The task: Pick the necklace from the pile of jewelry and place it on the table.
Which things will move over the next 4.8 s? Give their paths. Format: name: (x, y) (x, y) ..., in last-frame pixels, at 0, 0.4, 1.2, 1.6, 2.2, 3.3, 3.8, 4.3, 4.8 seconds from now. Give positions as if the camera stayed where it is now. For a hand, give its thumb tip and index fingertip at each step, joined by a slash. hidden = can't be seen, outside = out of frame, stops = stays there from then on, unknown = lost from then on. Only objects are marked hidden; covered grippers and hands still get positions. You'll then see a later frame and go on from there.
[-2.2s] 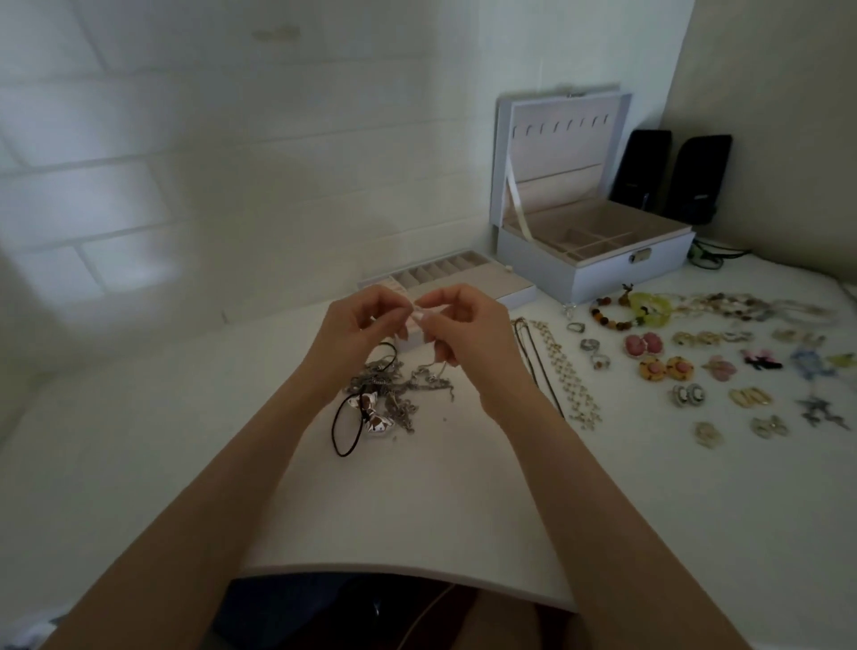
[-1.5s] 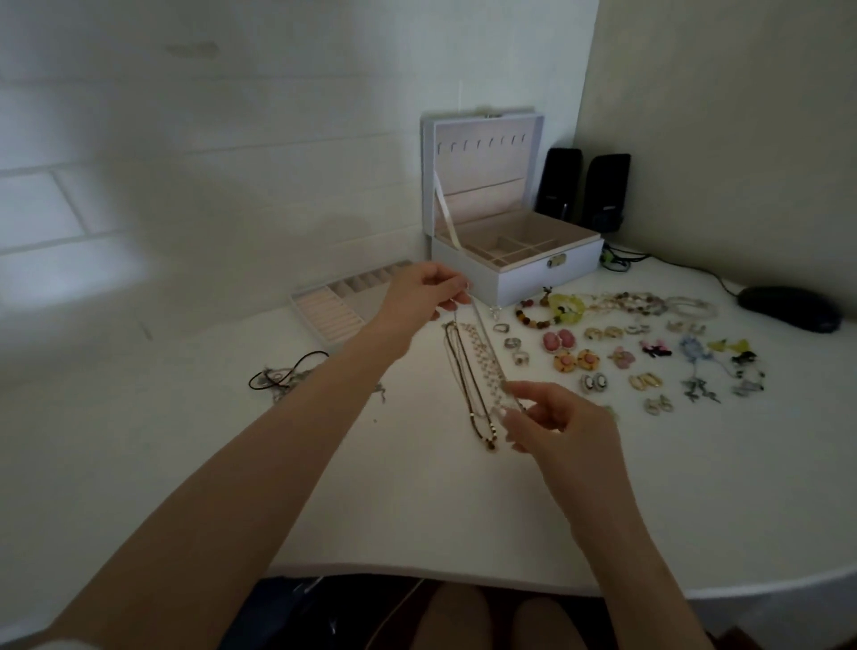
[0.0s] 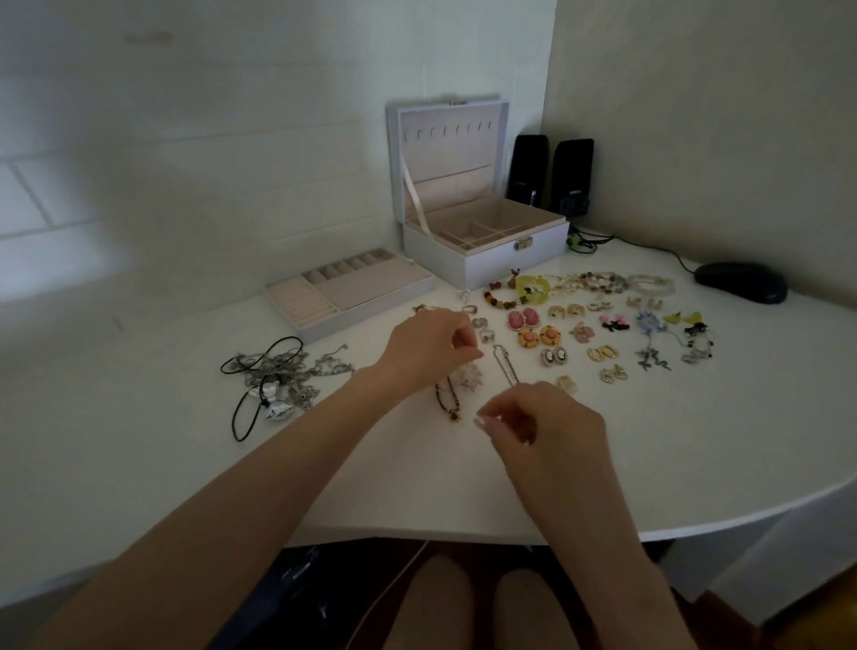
tangled bunch of silver chains and black cord necklace: (277, 382) (277, 382) (263, 363) (266, 361) (258, 371) (231, 370) (230, 369) (241, 364) (234, 364)
left hand: (480, 346)/(472, 346) (338, 352)/(331, 349) (294, 359)/(298, 351) (274, 368)/(295, 352) (267, 380)/(286, 367) (263, 309)/(267, 325) (286, 346)/(290, 323) (274, 326)/(271, 326) (279, 303)/(284, 325)
right hand: (477, 416)/(476, 416) (335, 349)/(337, 352) (321, 358)/(327, 353) (303, 373)/(307, 365) (290, 382)/(301, 367) (312, 363)/(312, 354) (315, 324)/(306, 320) (322, 312)/(305, 319) (287, 349)/(279, 328)

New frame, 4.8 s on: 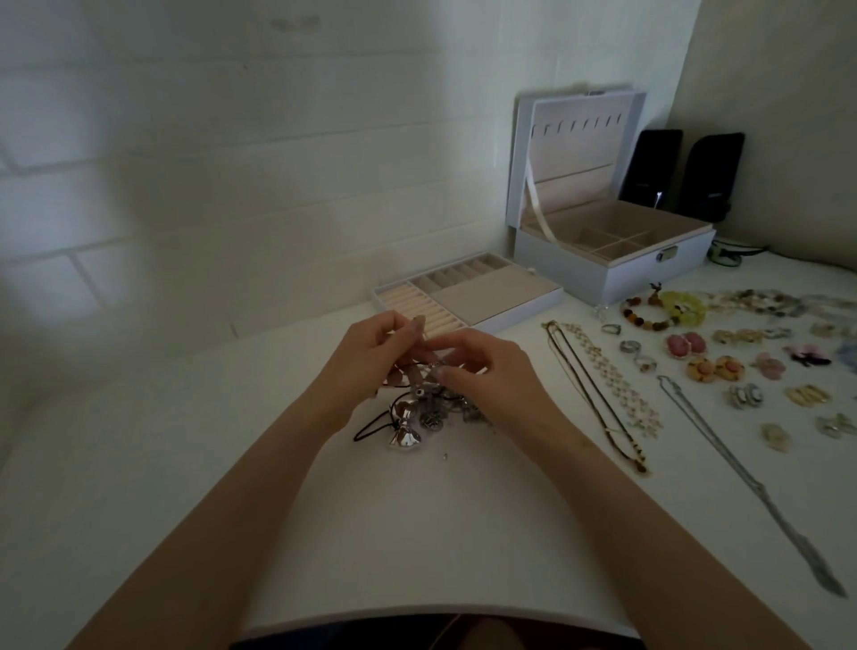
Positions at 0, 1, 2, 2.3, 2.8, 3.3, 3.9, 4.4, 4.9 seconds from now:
left hand: (425, 317)/(426, 342) (419, 319)/(421, 348) (430, 349)/(438, 349) (414, 347)/(436, 353) (422, 347)/(436, 357) (434, 338)/(422, 351) (392, 350)/(381, 353) (455, 365)/(459, 344) (371, 310)/(385, 311)
right hand: (433, 370)/(423, 346) (471, 338)/(460, 328) (459, 335)/(464, 341) (478, 328)/(484, 333) (464, 341)/(456, 318) (473, 352)/(463, 325) (461, 399)/(468, 387) (471, 339)/(471, 320) (497, 344)/(480, 317)

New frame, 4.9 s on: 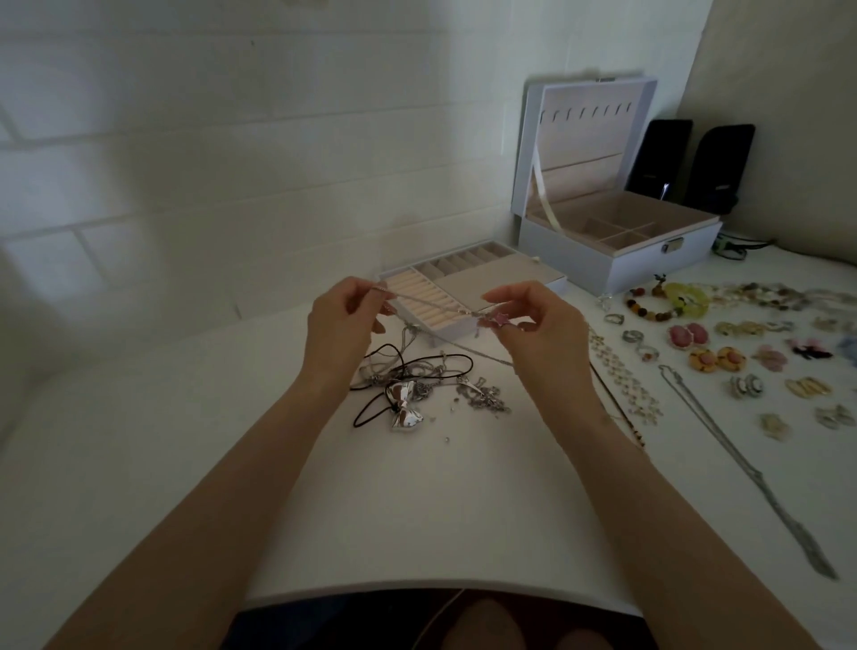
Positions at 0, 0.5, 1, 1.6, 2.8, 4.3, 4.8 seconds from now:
left hand: (376, 293)/(390, 295) (401, 270)/(430, 328) (439, 347)/(443, 349) (427, 337)/(435, 330) (441, 339)/(442, 339) (434, 324)/(429, 326) (443, 339)/(435, 340)
right hand: (501, 330)/(485, 302) (513, 283)/(453, 321) (541, 271)/(483, 270) (455, 339)/(438, 295) (452, 337)/(454, 335) stops

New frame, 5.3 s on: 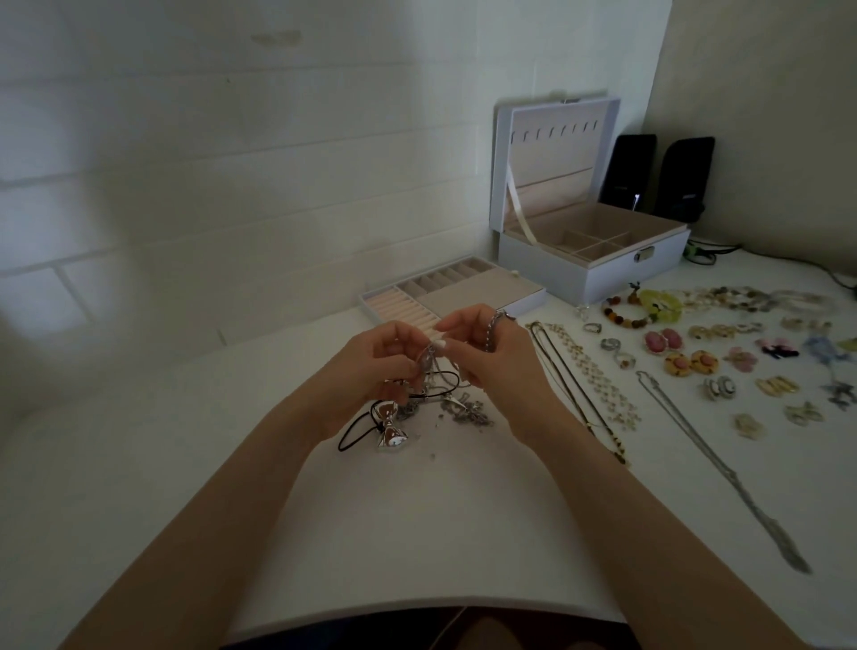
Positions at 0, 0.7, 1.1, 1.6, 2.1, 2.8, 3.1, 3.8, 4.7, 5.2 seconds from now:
left hand: (419, 370)/(431, 349) (424, 352)/(424, 337) (424, 353)/(421, 354) (421, 346)/(419, 350) (414, 345)/(411, 348) (414, 347)/(409, 348) (411, 341)/(404, 345) (404, 359)/(391, 350) (397, 332)/(389, 330) (412, 342)/(400, 354)
right hand: (437, 343)/(438, 331) (428, 349)/(436, 356) (444, 331)/(444, 339) (428, 349)/(436, 349) (436, 337)/(442, 347) (440, 346)/(433, 324) (437, 349)/(426, 341) (432, 348)/(426, 344) (467, 336)/(444, 305) (483, 317)/(469, 270)

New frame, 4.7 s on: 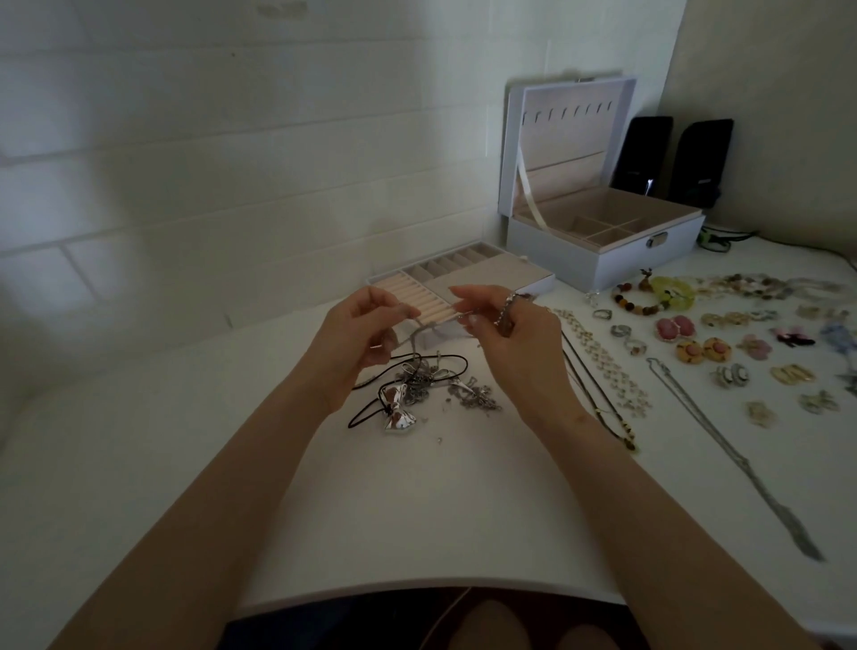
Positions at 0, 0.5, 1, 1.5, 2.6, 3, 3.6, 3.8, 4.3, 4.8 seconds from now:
tangled bunch of silver chains and black cord necklace: (422, 381) (423, 382) (420, 382) (423, 382) (427, 382) (422, 379) (423, 380) (421, 385) (412, 381) (397, 383)
left hand: (405, 315)/(397, 312) (420, 325)/(408, 337) (420, 319)/(413, 326) (435, 332)/(423, 340) (416, 316)/(417, 321) (384, 303)/(398, 315) (382, 309)/(407, 322) (382, 309)/(396, 322) (359, 302)/(369, 312) (366, 302)/(381, 310)
right hand: (476, 319)/(453, 288) (492, 300)/(479, 252) (425, 348)/(430, 328) (451, 320)/(453, 329) (438, 319)/(436, 335) (445, 309)/(448, 330) (455, 335)/(430, 311) (450, 335)/(432, 328) (442, 336)/(449, 361) (414, 387)/(392, 379)

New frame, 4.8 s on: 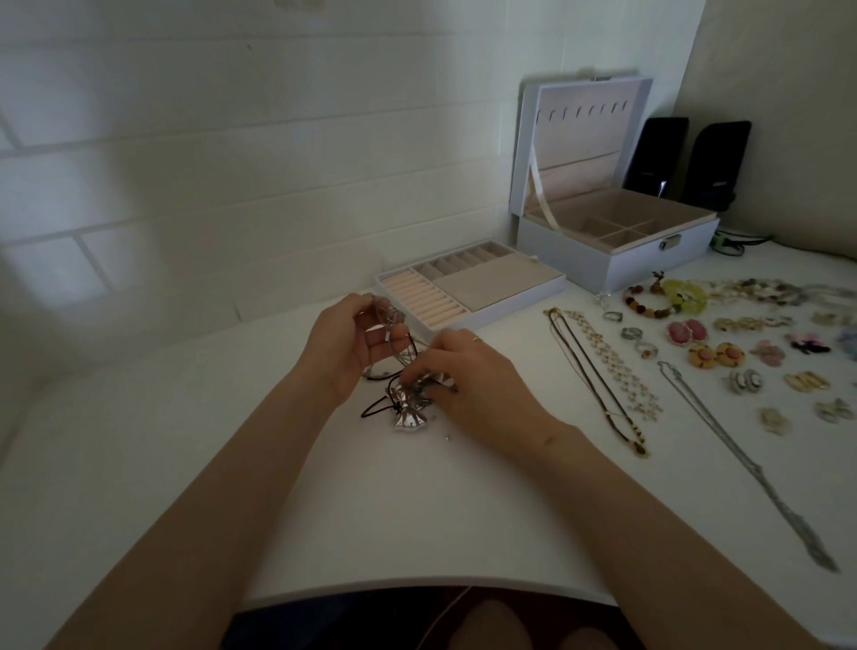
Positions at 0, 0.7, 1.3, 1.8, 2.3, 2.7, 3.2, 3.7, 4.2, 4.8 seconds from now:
tangled bunch of silver chains and black cord necklace: (406, 381) (427, 384) (435, 378) (439, 379) (437, 380) (438, 381) (437, 380) (438, 382) (438, 379) (442, 386)
left hand: (377, 299)/(391, 307) (377, 314)/(372, 292) (382, 329)/(368, 324) (431, 296)/(443, 313) (428, 320)/(426, 325) (419, 319)/(419, 330) (417, 306)/(418, 318) (417, 308)/(420, 321) (427, 302)/(426, 319) (460, 349)/(448, 331)
right hand: (423, 385)/(401, 376) (441, 333)/(432, 340) (466, 308)/(450, 314) (451, 337)/(451, 321) (444, 345)/(440, 317) (458, 347)/(455, 326) (434, 345)/(438, 325) (469, 334)/(457, 310) (439, 342)/(445, 312) (475, 297)/(468, 313)

